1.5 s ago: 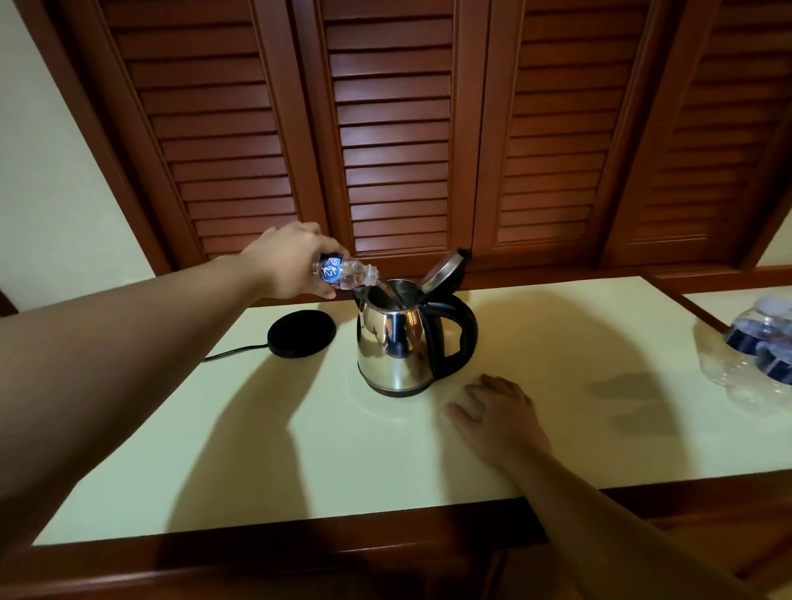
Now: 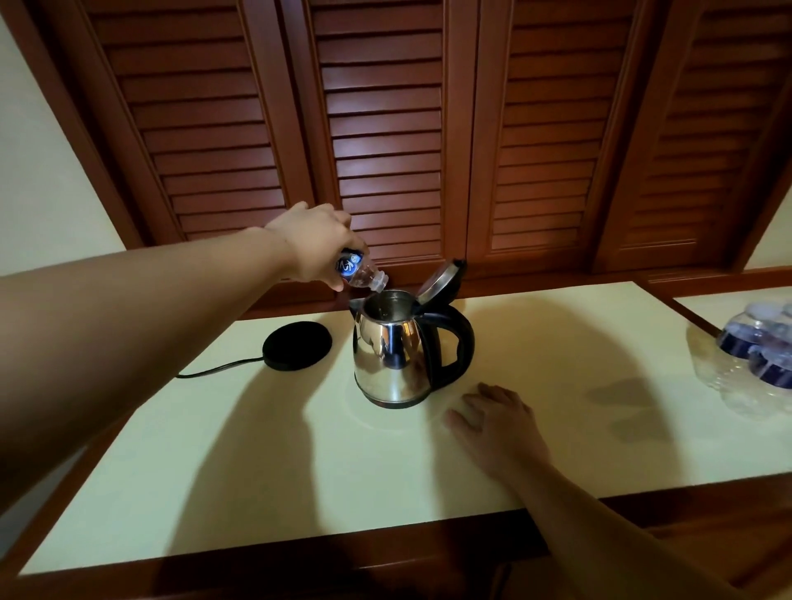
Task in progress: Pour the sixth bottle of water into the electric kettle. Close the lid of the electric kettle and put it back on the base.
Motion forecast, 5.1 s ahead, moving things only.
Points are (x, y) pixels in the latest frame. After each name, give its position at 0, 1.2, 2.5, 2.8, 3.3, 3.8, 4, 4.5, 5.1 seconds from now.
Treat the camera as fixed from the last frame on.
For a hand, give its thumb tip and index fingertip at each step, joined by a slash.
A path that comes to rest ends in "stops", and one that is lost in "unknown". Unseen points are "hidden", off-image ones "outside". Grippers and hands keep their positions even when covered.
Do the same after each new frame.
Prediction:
clear water bottle with blue label: (350, 262) (350, 420) (668, 439) outside outside outside outside outside hidden
small white bottle cap: hidden (385, 417) (703, 448) outside outside outside outside outside hidden
left hand: (346, 287)/(365, 251) (372, 445)/(379, 390) (686, 467)/(659, 401) (671, 466)/(631, 408) (644, 459)/(614, 417) (646, 440)/(616, 396) (610, 418)/(580, 373) (432, 386)/(402, 361) (382, 367)/(368, 333)
right hand: (452, 413)/(461, 399) (402, 412)/(397, 391) (722, 411)/(719, 424) outside outside outside (745, 368)/(745, 344) (512, 362)/(515, 334) (393, 289)/(410, 261)

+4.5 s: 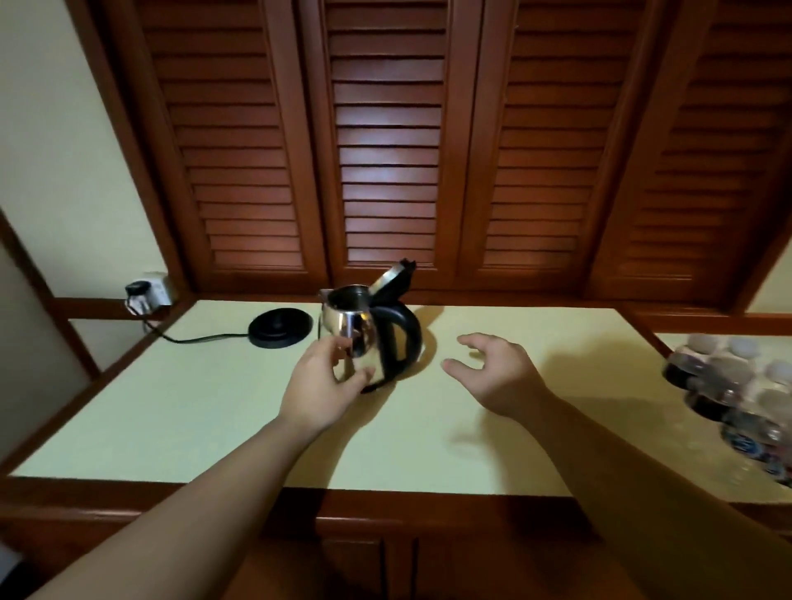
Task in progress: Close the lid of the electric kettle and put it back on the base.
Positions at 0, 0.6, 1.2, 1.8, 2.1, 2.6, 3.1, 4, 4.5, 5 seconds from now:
steel electric kettle with black handle and lid: (359, 334) (352, 338) (354, 337) (361, 339) (334, 325) (273, 287) (274, 297) (248, 323) (232, 325) (229, 325)
left hand: (372, 370)/(352, 346) (341, 352)/(337, 321) (348, 349)/(333, 314) (344, 366)/(337, 327) (319, 349)/(311, 314) (265, 302)/(253, 275) (261, 308)/(250, 278) (231, 338)/(222, 296) (215, 340)/(210, 305) (216, 342)/(206, 308)
right hand: (443, 357)/(458, 335) (350, 281)/(373, 259) (347, 287)/(355, 269) (369, 345)/(416, 302) (345, 329)/(382, 286) (278, 286)/(321, 249) (271, 292)/(321, 259) (256, 325)/(286, 284) (258, 323)/(274, 275) (249, 325)/(271, 268)

